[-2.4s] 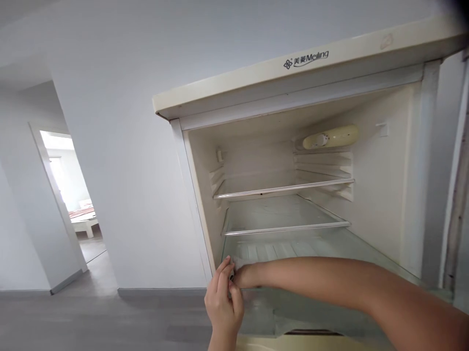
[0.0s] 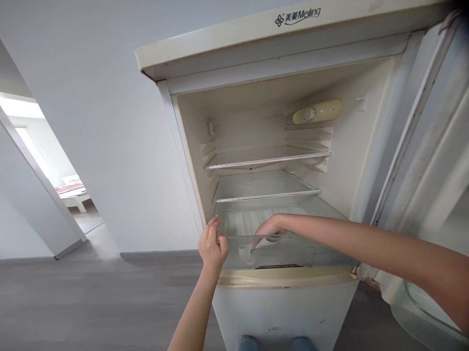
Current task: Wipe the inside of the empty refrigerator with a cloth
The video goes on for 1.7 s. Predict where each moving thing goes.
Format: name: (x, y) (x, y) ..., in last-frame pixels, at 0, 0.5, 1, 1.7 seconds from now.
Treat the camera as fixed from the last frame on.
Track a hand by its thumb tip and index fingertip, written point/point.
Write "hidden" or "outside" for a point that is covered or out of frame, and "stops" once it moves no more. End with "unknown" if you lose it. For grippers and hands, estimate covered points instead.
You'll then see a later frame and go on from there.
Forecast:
white cloth: (267, 241) (317, 240) (287, 230) (233, 229)
right hand: (253, 253)/(261, 256) (300, 251)/(305, 250) (292, 241)/(294, 241) (241, 238)/(240, 240)

